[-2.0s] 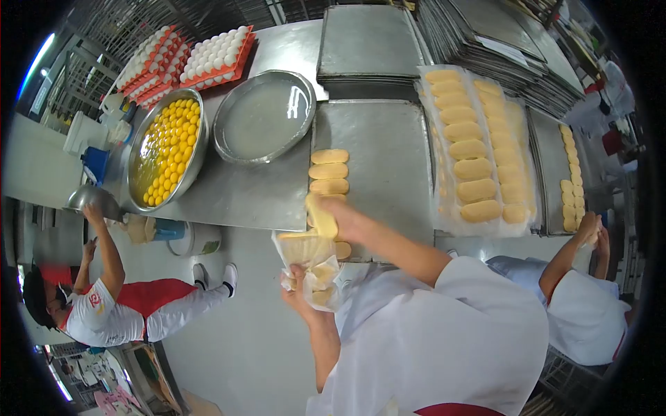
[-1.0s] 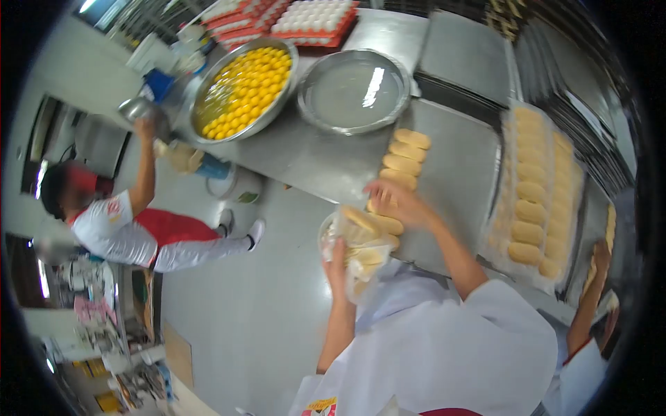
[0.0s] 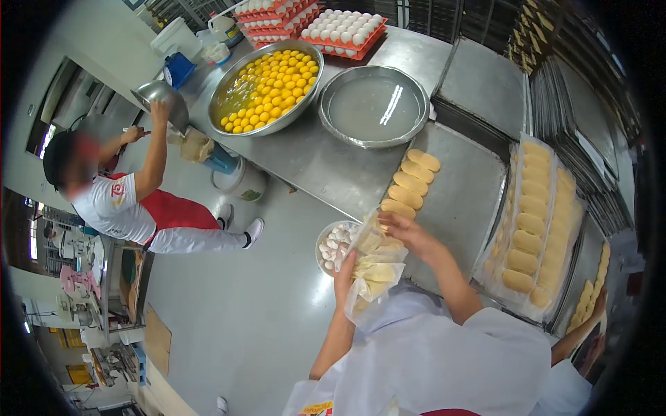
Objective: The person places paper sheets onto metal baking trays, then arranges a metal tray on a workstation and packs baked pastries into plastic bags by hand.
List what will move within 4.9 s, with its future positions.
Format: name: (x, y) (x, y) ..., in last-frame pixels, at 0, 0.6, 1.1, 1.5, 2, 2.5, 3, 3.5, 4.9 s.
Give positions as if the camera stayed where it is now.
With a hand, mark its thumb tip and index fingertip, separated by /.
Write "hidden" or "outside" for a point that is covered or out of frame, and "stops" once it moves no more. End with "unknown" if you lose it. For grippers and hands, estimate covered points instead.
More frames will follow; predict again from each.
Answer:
oval yellow pastry: (413, 186) (440, 148) (427, 145) stops
translucent baking paper strip: (375, 266) (358, 251) (346, 262) (343, 258) (425, 286) (455, 308) (480, 290) (498, 269) (558, 265)
left hand: (350, 251)/(357, 238) (338, 248)/(339, 241) (322, 260)/(320, 257) (327, 265)/(325, 247) (397, 315)/(403, 285) (413, 291)/(414, 282) (479, 192)/(471, 194) (541, 176)/(529, 172) (591, 234)/(591, 228)
right hand: (395, 221)/(380, 214) (438, 159)/(440, 148) (426, 144)/(426, 134) (412, 163)/(413, 149) (482, 296)/(487, 288) (527, 338)/(531, 336) (526, 353)/(530, 342) (520, 340)/(518, 335) (540, 317)/(540, 323)

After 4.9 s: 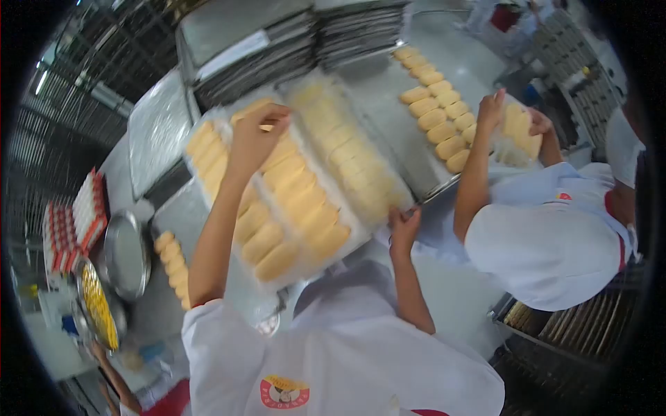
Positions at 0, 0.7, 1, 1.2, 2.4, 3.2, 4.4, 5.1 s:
translucent baking paper strip: (237, 206) (239, 196) (240, 195) (237, 196) (232, 225) (211, 296) outside outside
oval yellow pastry: (277, 261) hidden hidden hidden (244, 254) (222, 321) (234, 325) (237, 321)
oval yellow pastry: (262, 242) hidden hidden hidden hidden (200, 307) (208, 409) (224, 312)
oval yellow pastry: hidden hidden hidden hidden hidden (189, 297) hidden (195, 401)
left hand: (285, 120)/(284, 112) (253, 271)/(250, 259) (255, 278)/(256, 269) (251, 279)/(256, 272) (210, 303)/(213, 299) (209, 324)/(218, 324) outside outside/(193, 412)
right hand: (392, 208)/(405, 206) (268, 280)/(269, 273) (263, 279)/(264, 267) (258, 276)/(258, 261) (246, 251)/(245, 239) (224, 333)/(210, 318) (240, 331)/(229, 322) (229, 315)/(218, 305)

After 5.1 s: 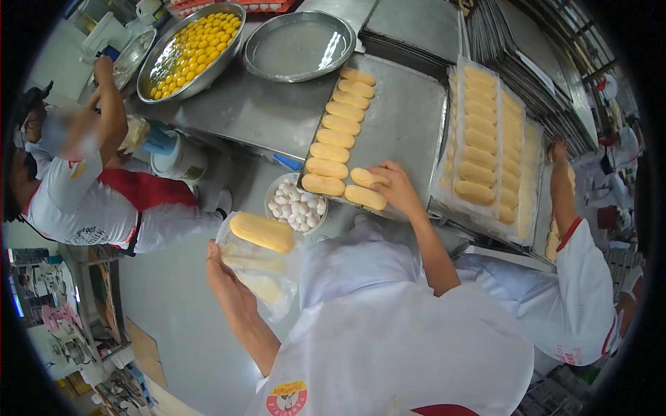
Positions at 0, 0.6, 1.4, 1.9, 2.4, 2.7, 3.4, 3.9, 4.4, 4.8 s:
translucent baking paper strip: (258, 266) (296, 254) (284, 251) (265, 281) (267, 225) (278, 217) (263, 226) (262, 220) (308, 207) (276, 218)
oval yellow pastry: (262, 232) (278, 210) (379, 149) (370, 160) (376, 155) stops
oval yellow pastry: hidden hidden (293, 233) (277, 217) (258, 198) (270, 185) (377, 131) (376, 140) (381, 134) (381, 134)
oval yellow pastry: hidden hidden hidden hidden hidden hidden (282, 194) (287, 188) (335, 170) (388, 120)
left hand: (212, 248)/(223, 242) (255, 228)/(267, 239) (251, 237)/(260, 234) (253, 275)/(246, 273) (247, 228)/(246, 223) (257, 212)/(267, 208) (241, 228)/(248, 219) (239, 227)/(250, 213) (269, 195)/(287, 183) (238, 224)/(254, 204)
right hand: (374, 186)/(373, 169) (272, 226)/(277, 201) (376, 155)/(378, 139) (376, 164)/(376, 155) (274, 219)/(267, 194) (271, 199)/(271, 189) (385, 146)/(382, 128) (380, 151)/(377, 136) (320, 166)/(309, 167) (385, 113)/(381, 113)

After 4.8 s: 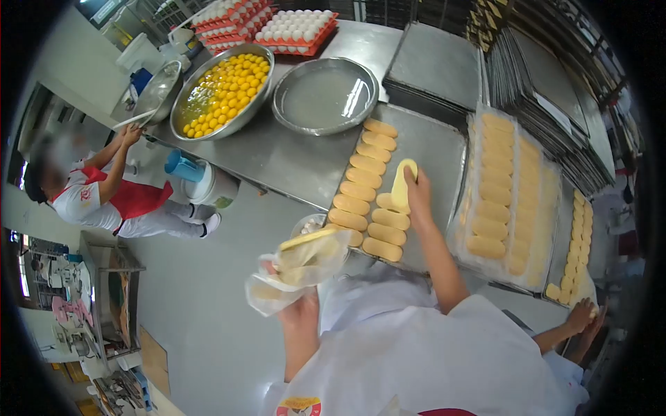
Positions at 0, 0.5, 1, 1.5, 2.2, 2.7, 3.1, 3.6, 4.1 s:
translucent baking paper strip: (297, 270) (308, 295) (316, 278) (336, 254) (283, 288) (318, 249) (307, 249) (283, 240) (366, 201)
oval yellow pastry: (307, 239) (319, 279) (313, 250) (393, 187) (406, 160) (408, 172) stops
oval yellow pastry: hidden hidden hidden hidden hidden hidden (376, 233) (421, 164) (414, 167)
left hand: (263, 273)/(277, 256) (286, 278)/(296, 275) (307, 272)/(307, 270) (308, 269)/(308, 264) (264, 276)/(271, 264) (290, 239)/(300, 218) (267, 245)/(276, 235) (283, 240)/(274, 235) (380, 164)/(375, 169)
right hand: (403, 171)/(399, 170) (403, 192)/(400, 178) (319, 262)/(315, 246) (389, 171)/(379, 176) (408, 165)/(405, 152) (365, 207)/(348, 204) (359, 217)/(343, 218) (413, 161)/(413, 151) (410, 156)/(408, 145)

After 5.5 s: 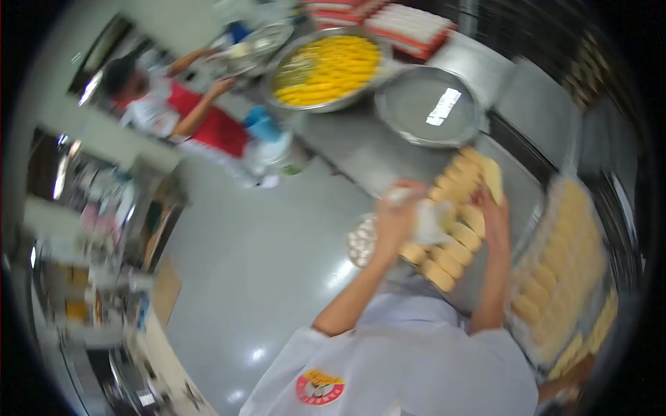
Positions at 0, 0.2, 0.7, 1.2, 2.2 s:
translucent baking paper strip: (427, 220) (397, 228) (388, 262) (403, 254) (384, 260)
oval yellow pastry: (492, 181) (505, 174) (496, 184) (500, 188) (500, 188)
oval yellow pastry: hidden (421, 209) (396, 240) (425, 236) (466, 294)
left hand: (414, 195)/(413, 191) (368, 212)/(383, 212) (383, 251)/(375, 247) (404, 248)/(401, 236) (376, 259)/(374, 256)
right hand: (483, 191)/(480, 180) (506, 185)/(512, 173) (498, 192)/(501, 180) (426, 239)/(422, 225) (460, 301)/(473, 287)

